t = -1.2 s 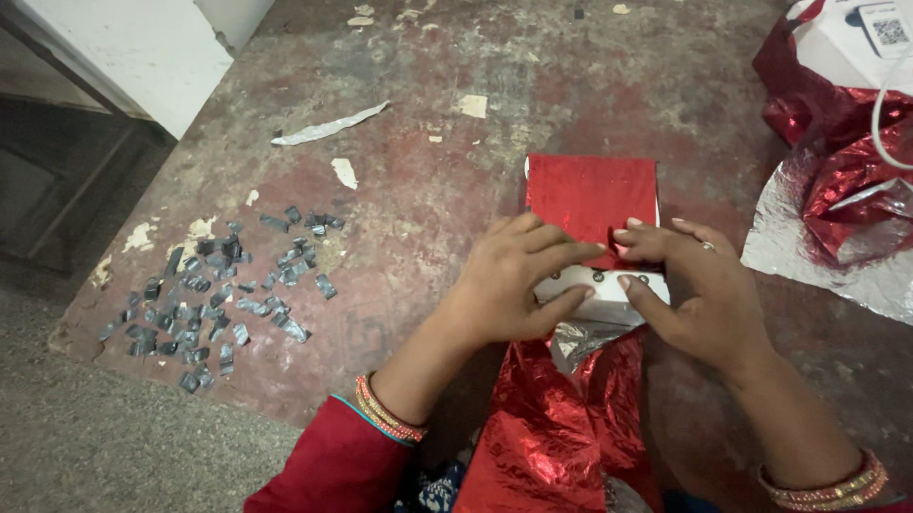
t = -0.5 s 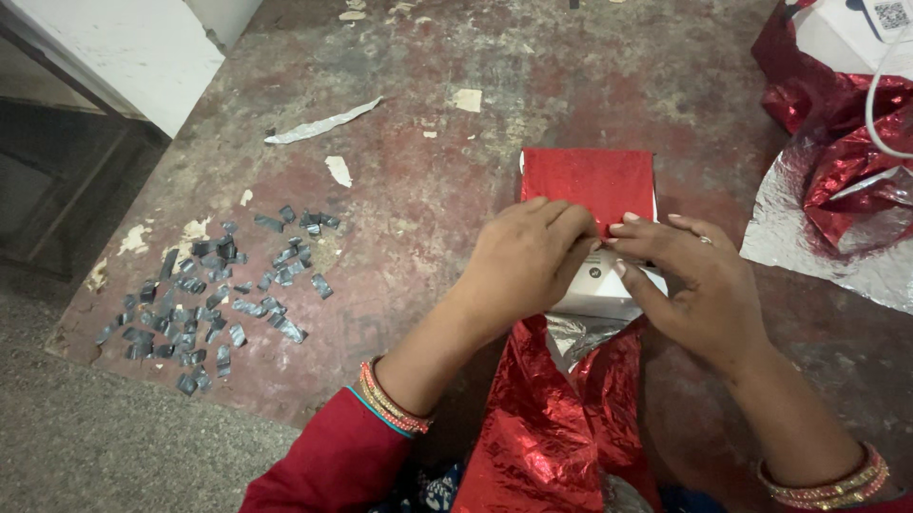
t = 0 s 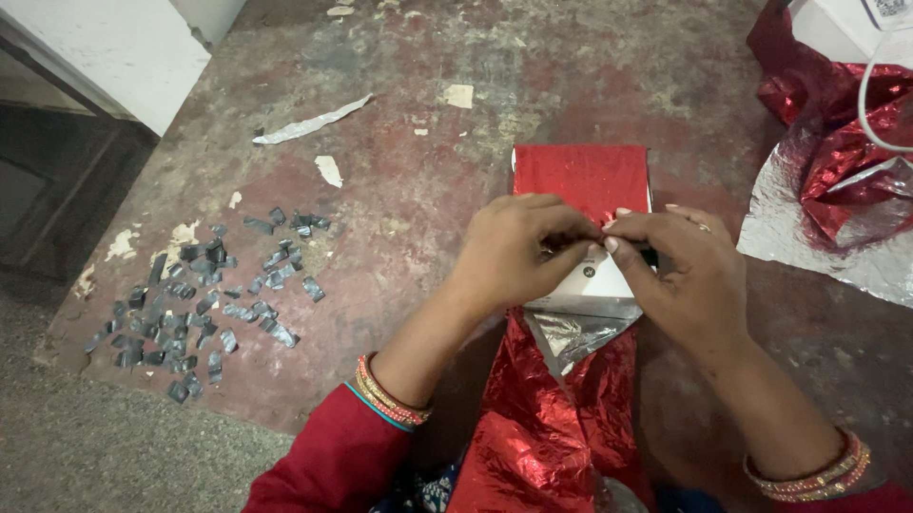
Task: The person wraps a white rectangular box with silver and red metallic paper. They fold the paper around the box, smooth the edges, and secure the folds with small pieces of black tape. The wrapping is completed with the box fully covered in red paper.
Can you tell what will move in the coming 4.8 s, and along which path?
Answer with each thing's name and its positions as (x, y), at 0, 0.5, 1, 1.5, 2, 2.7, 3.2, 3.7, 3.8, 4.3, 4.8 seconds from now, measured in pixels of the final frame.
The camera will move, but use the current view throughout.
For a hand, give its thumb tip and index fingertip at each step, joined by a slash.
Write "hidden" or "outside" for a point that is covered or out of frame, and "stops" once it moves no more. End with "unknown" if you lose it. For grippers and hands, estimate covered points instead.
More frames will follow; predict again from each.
left hand: (589, 250)/(590, 232) (586, 271)/(587, 264) (581, 255)/(577, 242) (584, 251)/(583, 228) (580, 290)/(584, 247) (575, 295)/(570, 244) (586, 269)/(583, 264) (600, 317)/(583, 268) (594, 322)/(582, 265) (578, 307)/(579, 298) (587, 303)/(585, 298)
right hand: (611, 245)/(614, 231) (613, 249)/(614, 237) (612, 268)/(613, 255) (616, 266)/(614, 252) (618, 269)/(616, 254) stops

